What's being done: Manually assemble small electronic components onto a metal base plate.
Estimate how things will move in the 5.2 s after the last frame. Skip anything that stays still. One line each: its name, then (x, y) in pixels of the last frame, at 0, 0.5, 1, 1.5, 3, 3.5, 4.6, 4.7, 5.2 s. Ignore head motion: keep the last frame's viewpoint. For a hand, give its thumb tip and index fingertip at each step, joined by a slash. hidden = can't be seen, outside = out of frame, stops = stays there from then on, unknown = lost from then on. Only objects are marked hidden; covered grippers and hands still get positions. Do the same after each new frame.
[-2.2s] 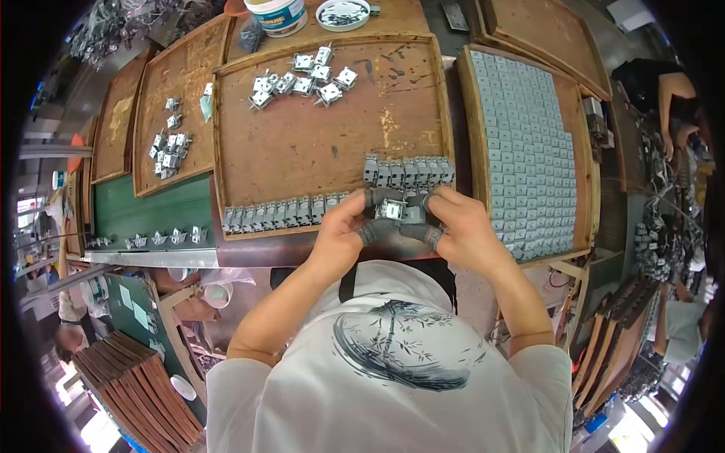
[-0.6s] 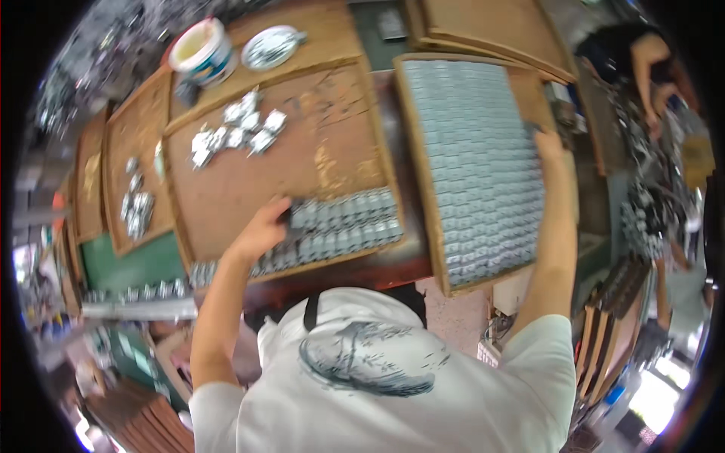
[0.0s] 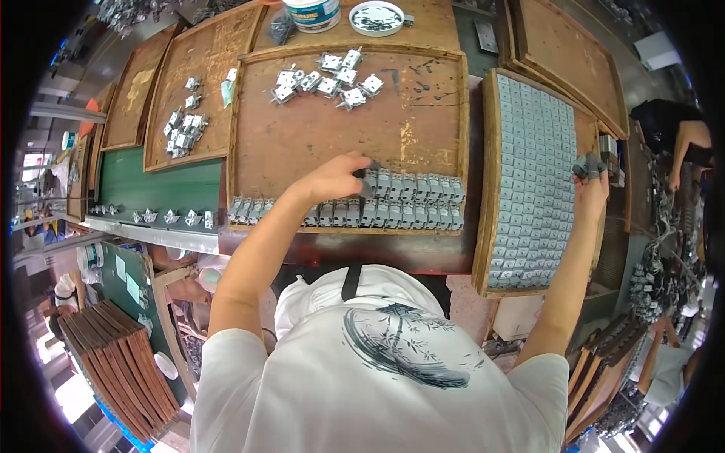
small metal switch body: (208, 219) (209, 205) (211, 190) (387, 204) (446, 220) (328, 166) (362, 184) stops
small metal switch body: (171, 216) (171, 216) (171, 216) hidden hidden hidden (200, 195) (201, 189) (346, 209)
grey square cover plate: (587, 169) (547, 189) (477, 181) (420, 208) (439, 224) (320, 172) hidden hidden hidden
grey square cover plate: hidden hidden hidden hidden hidden hidden (539, 177) (533, 176) (378, 216)
left hand: (359, 188)/(371, 166) (216, 197)/(205, 193) (223, 195)/(220, 179) (388, 222)/(385, 180) (426, 244)/(437, 210) (325, 180)/(329, 156) (197, 201)/(197, 197) (197, 196)/(198, 190) (345, 225)/(345, 191)
right hand: (593, 164)/(593, 159) (545, 189)/(547, 175) (474, 193)/(481, 168) (421, 224)/(437, 205) (434, 235)/(442, 211) (583, 183)/(589, 185) (539, 174)/(543, 159) (531, 175)/(536, 159) (385, 226)/(398, 208)

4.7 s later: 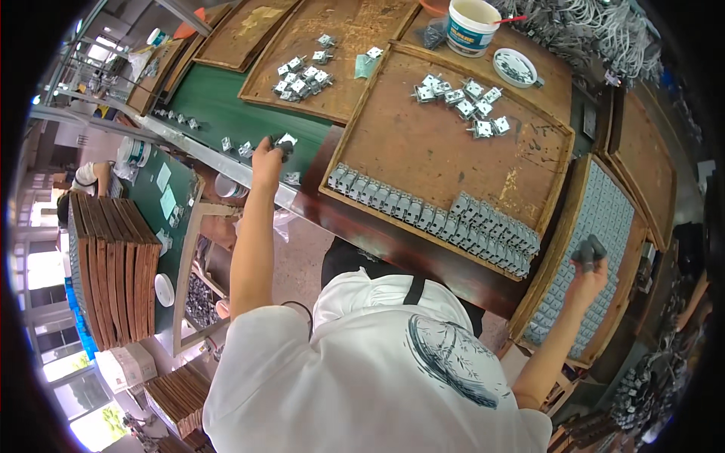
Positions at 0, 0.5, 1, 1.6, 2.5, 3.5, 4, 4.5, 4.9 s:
small metal switch body: (287, 142) (462, 218) (484, 227) (492, 241) (491, 251) (450, 196) stops
small metal switch body: (292, 178) (292, 178) (292, 178) (292, 178) (292, 178) (292, 178) (312, 153) (477, 228) (486, 234)
grey square cover plate: (588, 251) (482, 236) (497, 248) (507, 249) (505, 255) hidden hidden hidden hidden
grey square cover plate: hidden hidden hidden hidden hidden (623, 282) (571, 243) (483, 237) (480, 238)
left hand: (283, 146)/(285, 141) (458, 232)/(467, 203) (477, 238)/(489, 214) (482, 249)/(503, 231) (488, 266)/(505, 238) (356, 156)/(359, 141) (311, 160)/(311, 149) (461, 240)/(475, 212) (465, 251)/(478, 215)
right hand: (587, 250)/(594, 238) (484, 246)/(501, 235) (499, 262)/(511, 255) (506, 265)/(518, 256) (508, 260)/(515, 247) (626, 281)/(628, 275) (566, 244)/(574, 231) (481, 248)/(498, 239) (483, 250)/(497, 241)

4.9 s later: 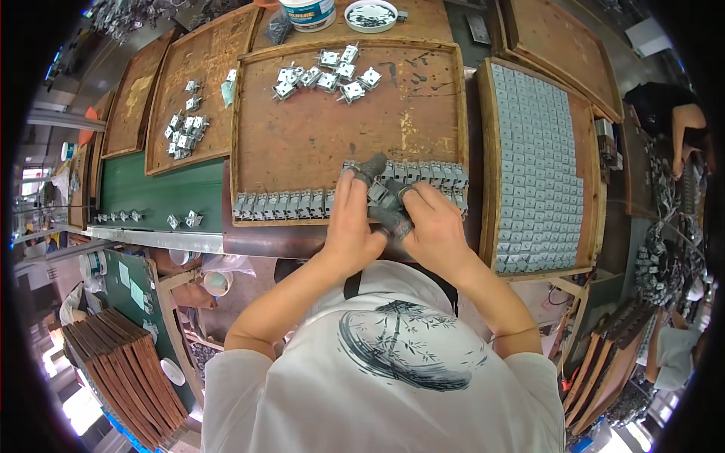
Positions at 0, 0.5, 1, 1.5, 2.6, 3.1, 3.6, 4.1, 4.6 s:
small metal switch body: (383, 198) (413, 207) (319, 168) (335, 175) stops
small metal switch body: (193, 219) (193, 219) (193, 219) (193, 219) (355, 211) (383, 206) (336, 175) (324, 170) (321, 177)
small metal switch body: (173, 222) (173, 222) (173, 222) (173, 222) (173, 222) (173, 222) (173, 222) (173, 222) (225, 215)
grey square cover plate: (389, 202) (407, 212) (315, 172) hidden hidden hidden hidden hidden hidden
grey square cover plate: hidden hidden hidden (594, 179) (376, 206) (386, 208) (332, 178) (324, 172) hidden
left hand: (382, 220)/(376, 180) (388, 226)/(393, 192) (305, 178)/(321, 162) (230, 179)/(220, 169) (358, 224)/(359, 193) (382, 227)/(380, 181) (328, 187)/(332, 153) (310, 182)/(330, 161) (202, 200)/(185, 198)
right hand: (398, 211)/(407, 197) (417, 217)/(427, 201) (584, 188)/(588, 182) (596, 177)/(596, 170) (391, 215)/(393, 201) (380, 227)/(396, 201) (500, 180)/(506, 172) (587, 197)/(589, 194) (592, 185)/(593, 178)

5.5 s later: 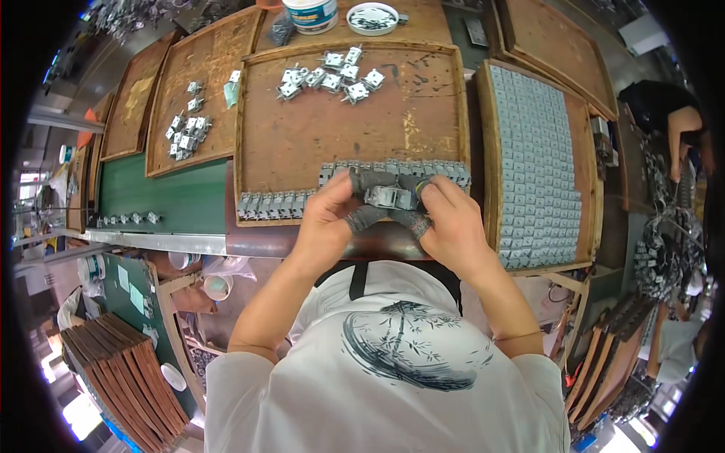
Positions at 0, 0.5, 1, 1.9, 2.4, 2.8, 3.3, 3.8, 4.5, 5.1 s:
small metal switch body: (383, 197) (394, 200) (350, 189) (298, 174) stops
small metal switch body: (289, 89) (289, 89) (289, 89) (289, 89) (276, 101) (318, 146) (349, 197) (344, 196) (268, 217) (225, 219)
grey square cover plate: (402, 199) (402, 203) (361, 191) hidden hidden hidden hidden hidden hidden hidden
grey square cover plate: hidden hidden hidden (590, 196) (573, 197) (420, 168) (373, 196) (362, 195) (284, 218) (241, 218)
left hand: (382, 214)/(386, 182) (389, 219)/(395, 169) (353, 195)/(359, 161) (280, 108)/(277, 93) (279, 108)/(276, 98) (323, 156)/(326, 135) (352, 214)/(354, 183) (347, 222)/(347, 190) (288, 234)/(267, 205) (254, 223)/(227, 194)
right hand: (411, 211)/(420, 197) (400, 221)/(418, 200) (456, 196)/(462, 181) (591, 198)/(594, 191) (571, 195)/(576, 183) (420, 177)/(421, 156) (379, 210)/(389, 193) (377, 207)/(375, 195) (294, 217)/(302, 199) (298, 169)/(308, 146)

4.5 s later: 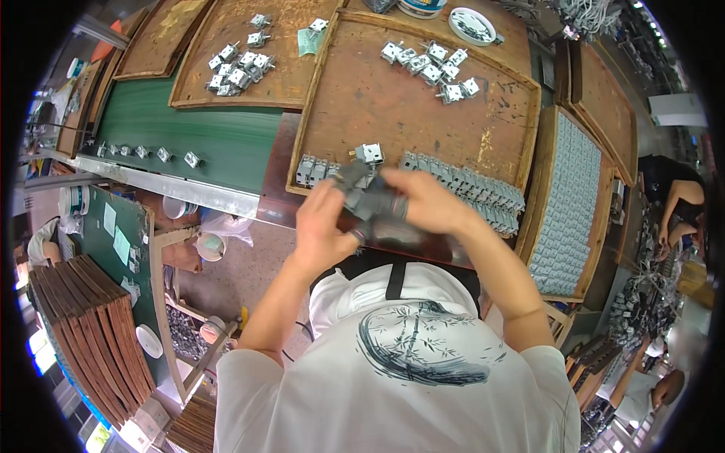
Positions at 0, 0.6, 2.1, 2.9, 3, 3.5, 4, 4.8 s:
small metal switch body: (357, 193) (297, 180) hidden hidden hidden hidden hidden hidden
small metal switch body: (193, 160) (193, 160) hidden (353, 108) (394, 122) (534, 242) (506, 257) (484, 237)
grey square cover plate: (360, 196) (304, 182) hidden hidden hidden hidden hidden hidden
grey square cover plate: hidden hidden hidden (576, 250) (583, 247) (540, 242) (494, 250) (476, 237)
left hand: (358, 215)/(350, 178) (316, 192)/(294, 151) (216, 156)/(199, 142) (321, 109)/(315, 91) (355, 118)/(349, 97) (494, 236)/(504, 208) (478, 257)/(488, 233) (459, 250)/(481, 212)
right hand: (376, 199)/(380, 181) (370, 146)/(384, 126) (532, 199)/(529, 189) (578, 250)/(578, 249) (583, 249)/(584, 249) (539, 245)/(546, 230) (493, 260)/(509, 253) (479, 250)/(492, 242)

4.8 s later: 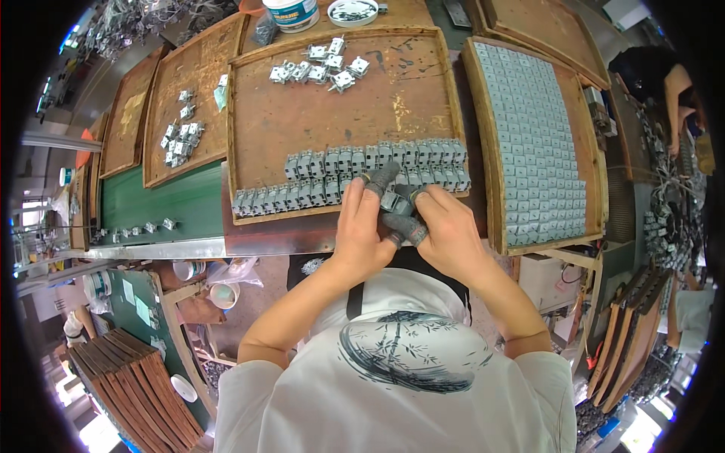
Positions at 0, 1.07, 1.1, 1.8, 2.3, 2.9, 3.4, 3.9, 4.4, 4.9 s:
small metal switch body: (393, 203) (368, 227) (366, 222) (263, 167) (283, 171) stops
small metal switch body: (279, 74) (279, 74) (279, 74) (279, 74) (279, 74) (256, 86) (346, 154) (376, 174) (357, 170) (325, 179)
grey square cover plate: (401, 206) (371, 228) (369, 224) hidden hidden hidden hidden hidden hidden hidden
grey square cover plate: hidden hidden hidden hidden (582, 190) (577, 177) (402, 166) (399, 179) (370, 177) (335, 186)
left hand: (394, 226)/(390, 178) (391, 249)/(383, 210) (388, 243)/(381, 204) (251, 169)/(265, 155) (282, 106)/(278, 85) (260, 96)/(256, 89) (343, 178)/(350, 142) (376, 193)/(380, 167) (366, 202)/(359, 151) (330, 188)/(328, 151)
right hand: (412, 219)/(420, 205) (371, 249)/(376, 221) (367, 243)/(375, 216) (589, 209)/(587, 203) (581, 191)/(579, 183) (577, 174)/(579, 163) (410, 180)/(414, 158) (417, 193)/(420, 177) (377, 193)/(386, 175) (378, 191)/(384, 175)

